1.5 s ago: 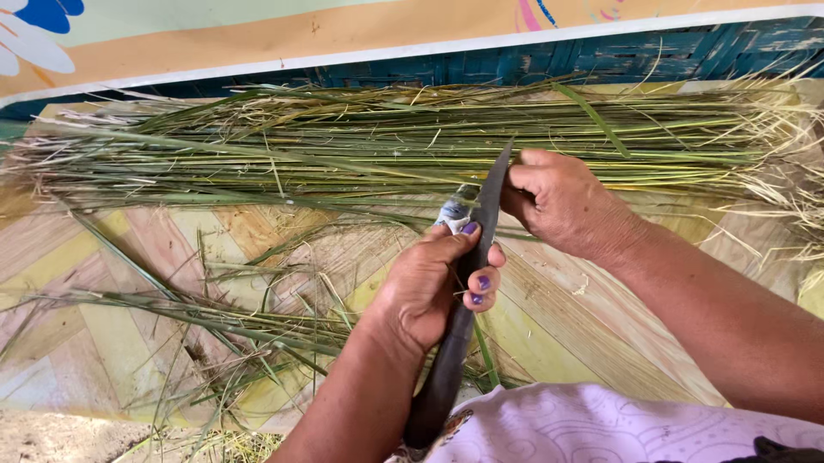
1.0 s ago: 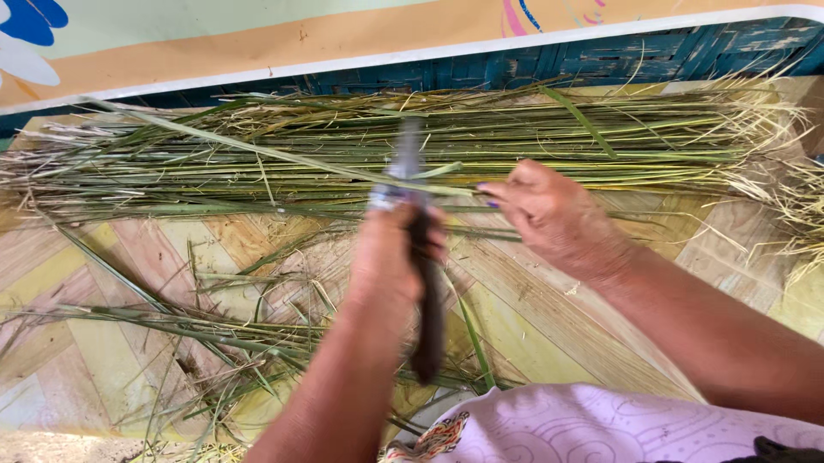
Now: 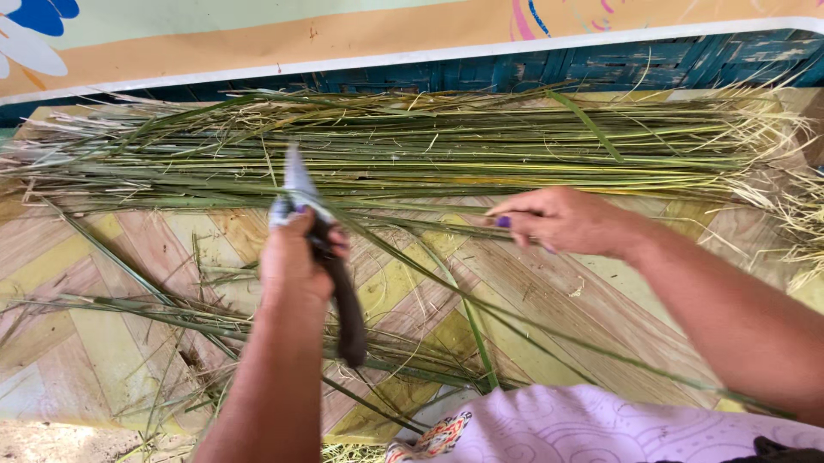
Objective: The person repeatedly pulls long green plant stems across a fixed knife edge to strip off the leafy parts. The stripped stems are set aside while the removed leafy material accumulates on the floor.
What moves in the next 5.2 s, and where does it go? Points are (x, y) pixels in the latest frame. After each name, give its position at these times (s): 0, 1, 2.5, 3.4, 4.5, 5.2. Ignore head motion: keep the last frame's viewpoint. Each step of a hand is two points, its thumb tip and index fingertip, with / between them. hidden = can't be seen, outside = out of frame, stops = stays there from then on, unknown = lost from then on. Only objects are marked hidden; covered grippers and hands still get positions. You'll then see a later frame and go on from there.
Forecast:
dark-handled knife: (327, 255) (389, 269) (273, 238) (342, 249) (405, 271) (419, 266)
long green plant stem: (418, 210) (416, 207) (443, 224) (458, 199) (444, 220) (490, 205)
left hand: (309, 211)/(315, 209) (379, 221)/(386, 223) (261, 193)/(267, 185) (331, 200)/(334, 199) (397, 223)/(402, 220) (414, 228)/(418, 229)
right hand: (508, 226)/(489, 220) (469, 224)/(452, 215) (533, 232)/(517, 239) (525, 210)/(515, 203) (467, 221)/(459, 217) (486, 197)/(482, 205)

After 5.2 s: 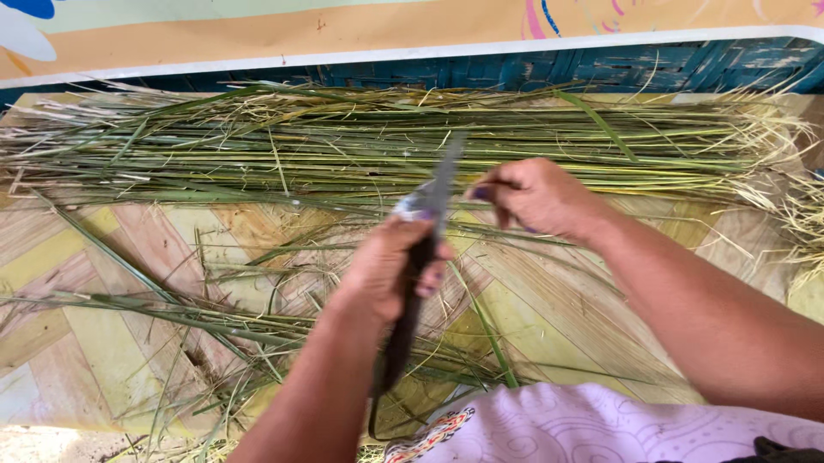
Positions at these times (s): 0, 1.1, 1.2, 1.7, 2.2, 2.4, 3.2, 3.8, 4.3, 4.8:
dark-handled knife: (418, 262) (335, 247) (278, 250) (404, 255) (335, 235) (376, 243) (401, 260) (349, 258) (413, 262) (402, 256)
long green plant stem: (489, 201) (495, 204) (509, 205) (482, 216) (548, 129) (517, 138) (463, 207) (478, 207) (476, 203) (469, 218)
left hand: (414, 224)/(418, 224) (333, 201)/(335, 193) (266, 205)/(257, 197) (408, 204)/(407, 202) (309, 187)/(324, 199) (366, 199)/(383, 214) (399, 203)/(402, 214) (346, 212)/(352, 214) (419, 216)/(421, 211) (396, 205)/(402, 203)
right hand: (485, 192)/(480, 200) (528, 217)/(514, 216) (547, 214)/(529, 211) (507, 233)/(493, 239) (582, 88)/(562, 99) (576, 103)/(561, 112) (484, 221)/(472, 204) (504, 218)/(489, 218) (506, 221)/(494, 216) (477, 225)/(461, 222)

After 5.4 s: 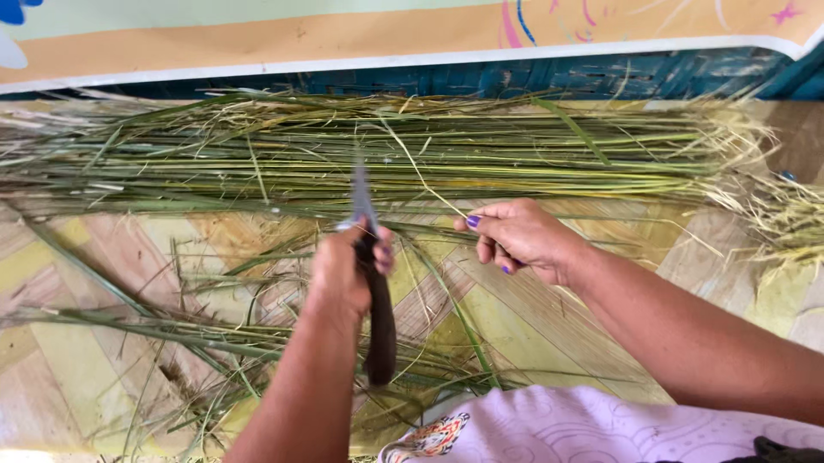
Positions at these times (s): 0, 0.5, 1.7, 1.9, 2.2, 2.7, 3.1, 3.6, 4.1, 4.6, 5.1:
dark-handled knife: (371, 264) (377, 259) (428, 252) (436, 256) (430, 264) (439, 292) (462, 297) (417, 281) (518, 299) (685, 293) (624, 278)
long green plant stem: (466, 217) (495, 238) (451, 216) (453, 217) (454, 219) (482, 220) (557, 219) (653, 255) (735, 259) hidden hidden
left hand: (357, 226)/(369, 224) (387, 213)/(392, 216) (433, 209)/(433, 214) (436, 205)/(439, 211) (420, 209)/(426, 212) (449, 239)/(450, 245) (468, 237)/(475, 241) (434, 231)/(441, 240) (537, 255)/(546, 262) (729, 251)/(730, 261) (651, 230)/(653, 236)
right hand: (477, 223)/(462, 229) (500, 241)/(481, 253) (454, 215)/(445, 230) (454, 212)/(448, 229) (458, 224)/(452, 238) (480, 222)/(473, 227) (488, 231)/(473, 239) (512, 245)/(502, 245) (594, 257)/(566, 245) outside/(790, 251) (692, 228)/(686, 223)

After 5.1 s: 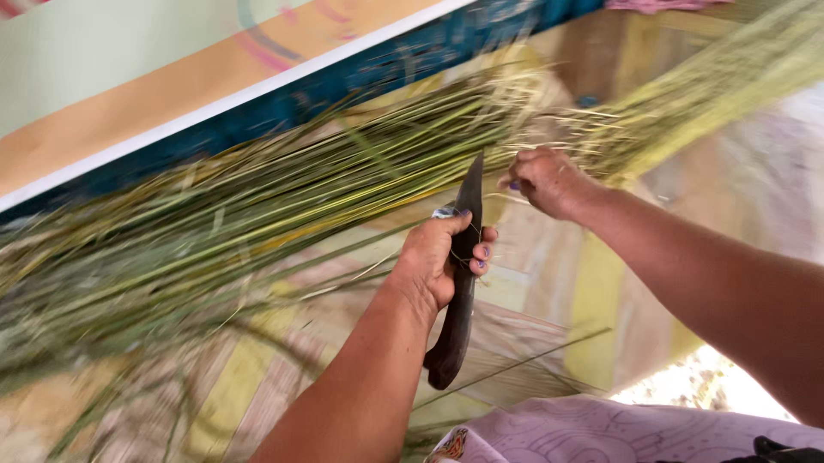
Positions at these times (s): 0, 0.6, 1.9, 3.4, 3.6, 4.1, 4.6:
dark-handled knife: (462, 270) (285, 386) (239, 403) (270, 391) (172, 404) (203, 395) (214, 387)
long green plant stem: hidden hidden (174, 285) (131, 344) (158, 348) (208, 313) (208, 314)
left hand: (466, 216)/(473, 219) (258, 337)/(272, 330) (228, 344)/(246, 339) (231, 334)/(240, 328) (133, 355)/(142, 348) (169, 345)/(184, 333) (168, 344)/(177, 333)
right hand: (517, 186)/(510, 184) (388, 218)/(388, 211) (268, 283)/(261, 299) (259, 331)/(243, 327) (284, 304)/(275, 299) (256, 310)/(242, 303) (266, 304)/(257, 297)

